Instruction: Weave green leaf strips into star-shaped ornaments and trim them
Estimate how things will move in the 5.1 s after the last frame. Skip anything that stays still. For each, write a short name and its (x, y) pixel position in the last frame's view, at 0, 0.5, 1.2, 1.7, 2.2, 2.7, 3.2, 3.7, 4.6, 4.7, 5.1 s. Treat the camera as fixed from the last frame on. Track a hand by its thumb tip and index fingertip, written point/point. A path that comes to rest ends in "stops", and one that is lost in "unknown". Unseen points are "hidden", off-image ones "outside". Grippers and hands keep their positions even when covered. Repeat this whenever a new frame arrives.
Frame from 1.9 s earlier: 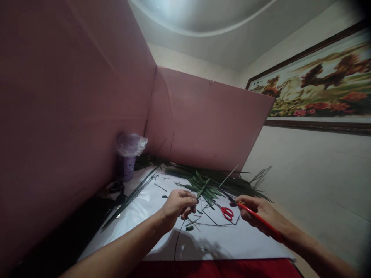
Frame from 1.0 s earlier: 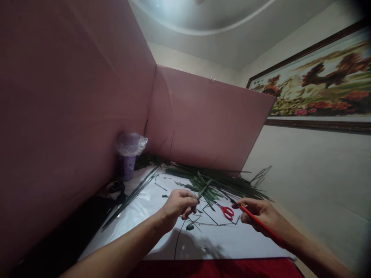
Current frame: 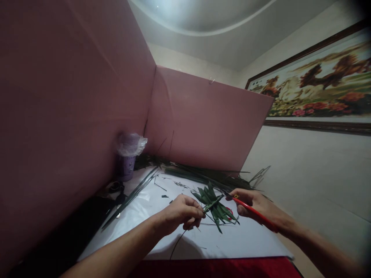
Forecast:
woven green leaf ornament: (213, 204) (213, 203) (213, 203) (212, 202) (192, 176) (190, 176) (191, 176) (190, 171) (191, 174) (193, 173) (184, 174)
red and yellow handled scissors: (243, 205) (244, 204) (243, 204) (244, 199) (215, 209) (209, 208) (203, 206) stops
left hand: (202, 216)/(201, 220) (201, 217)/(200, 222) (202, 215)/(201, 220) (202, 214)/(201, 218) (191, 189)/(188, 191) (192, 190)/(190, 192) (195, 192)/(194, 195) (195, 193)/(194, 195) (194, 196)/(194, 197) (194, 196)/(194, 197) (191, 195)/(190, 199)
right hand: (234, 208)/(230, 204) (231, 205)/(231, 207) (231, 205)/(232, 207) (230, 197)/(234, 199) (213, 211)/(213, 206) (196, 200)/(193, 210) (185, 212)/(192, 223) (196, 222)/(194, 216) (209, 215)/(207, 219) (203, 218)/(201, 223) (197, 208)/(195, 214)

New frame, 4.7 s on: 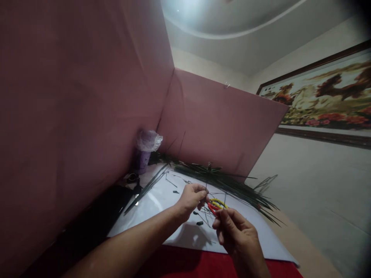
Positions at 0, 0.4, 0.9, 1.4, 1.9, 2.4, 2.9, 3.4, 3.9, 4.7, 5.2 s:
woven green leaf ornament: (209, 171) (199, 171) (189, 167) (195, 181) (193, 172) (203, 183) (203, 183) (203, 183) (203, 183) (205, 182) (199, 193)
red and yellow handled scissors: (215, 205) (215, 205) (215, 205) (214, 205) (220, 198) (220, 204) (214, 207) (214, 206) (219, 204) (229, 201) (229, 201)
left hand: (209, 192)/(208, 193) (204, 191)/(204, 195) (201, 186)/(201, 191) (205, 185)/(202, 188) (202, 188)/(200, 190) (200, 184)/(197, 186) (200, 188)/(199, 189) (202, 187)/(199, 189) (203, 187)/(200, 190) (203, 183)/(203, 189) (193, 191)/(195, 194)
right hand: (220, 210)/(217, 216) (213, 202)/(210, 208) (204, 190)/(203, 198) (220, 201)/(218, 202) (218, 201)/(215, 190) (219, 214)/(213, 197) (205, 209)/(207, 204) (205, 207)/(206, 204) (209, 199)/(211, 199) (211, 200)/(207, 202) unknown

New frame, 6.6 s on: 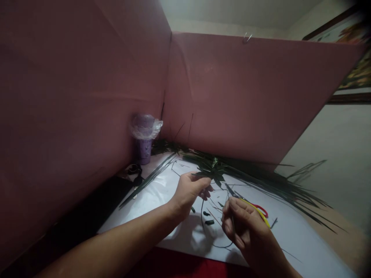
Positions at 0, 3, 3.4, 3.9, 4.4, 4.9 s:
woven green leaf ornament: (212, 171) (247, 198) (236, 184) (237, 187) (232, 180) (231, 181)
left hand: (212, 178)/(210, 183) (222, 200)/(237, 196) (220, 191)/(229, 189) (219, 192)/(230, 190) (215, 191)/(225, 191) (215, 192)/(223, 194)

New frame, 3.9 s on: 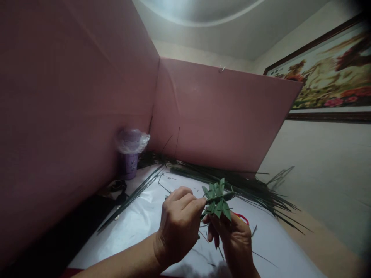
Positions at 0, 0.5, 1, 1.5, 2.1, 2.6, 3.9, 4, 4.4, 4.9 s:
woven green leaf ornament: (218, 200) (214, 193) (213, 194) (209, 196) (209, 197) (217, 200) (224, 211) (225, 212) stops
left hand: (202, 206)/(211, 204) (199, 205)/(208, 204) (199, 206)/(206, 208) (206, 212)/(208, 208) (207, 214)/(209, 211) (201, 209)/(210, 209) (207, 218)/(215, 214) stops
right hand: (212, 213)/(209, 219) (212, 213)/(207, 212) (213, 212)/(209, 217) (214, 209)/(214, 224) (213, 208)/(214, 225) (213, 213)/(212, 222) (219, 218)/(220, 226) (221, 219)/(219, 221) (222, 222)/(220, 222) (221, 226)/(223, 230)

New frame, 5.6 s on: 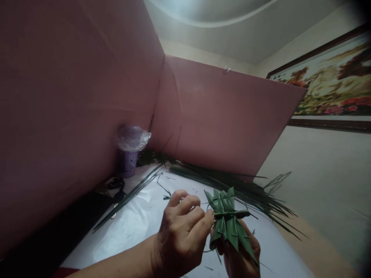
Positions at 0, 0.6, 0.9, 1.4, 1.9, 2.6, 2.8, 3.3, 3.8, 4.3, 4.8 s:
woven green leaf ornament: (226, 215) (225, 216) (225, 215) (220, 209) stops
left hand: (207, 222)/(217, 216) (206, 222)/(218, 218) (204, 223)/(217, 219) (204, 217)/(215, 219) (202, 215)/(213, 216) (201, 215)/(214, 215) (202, 216)/(215, 215) (206, 218)/(216, 211) (208, 215)/(213, 217) (204, 215)/(216, 213) (203, 216)/(217, 212)
right hand: (224, 231)/(218, 231) (221, 229)/(223, 237) (222, 229)/(223, 236) (219, 221)/(216, 230) (218, 224)/(218, 224) (219, 224)/(223, 235) (218, 224)/(221, 236) (218, 225)/(219, 223) (217, 225)/(219, 227) (217, 222)/(221, 231) (217, 223)/(219, 237)

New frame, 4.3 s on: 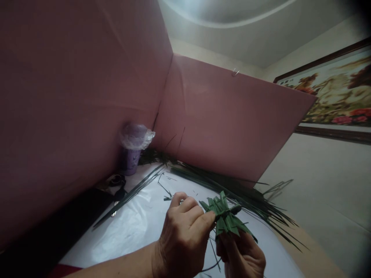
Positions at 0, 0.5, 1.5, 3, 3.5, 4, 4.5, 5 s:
woven green leaf ornament: (224, 215) (225, 218) (225, 218) (226, 220) (226, 221) (225, 217) (219, 209) (212, 206)
left hand: (209, 222)/(221, 220) (208, 223)/(222, 220) (207, 224)/(220, 224) (207, 227)/(219, 228) (208, 225)/(222, 224) (207, 224)/(220, 224) (208, 217)/(214, 222) (211, 217)/(209, 220)

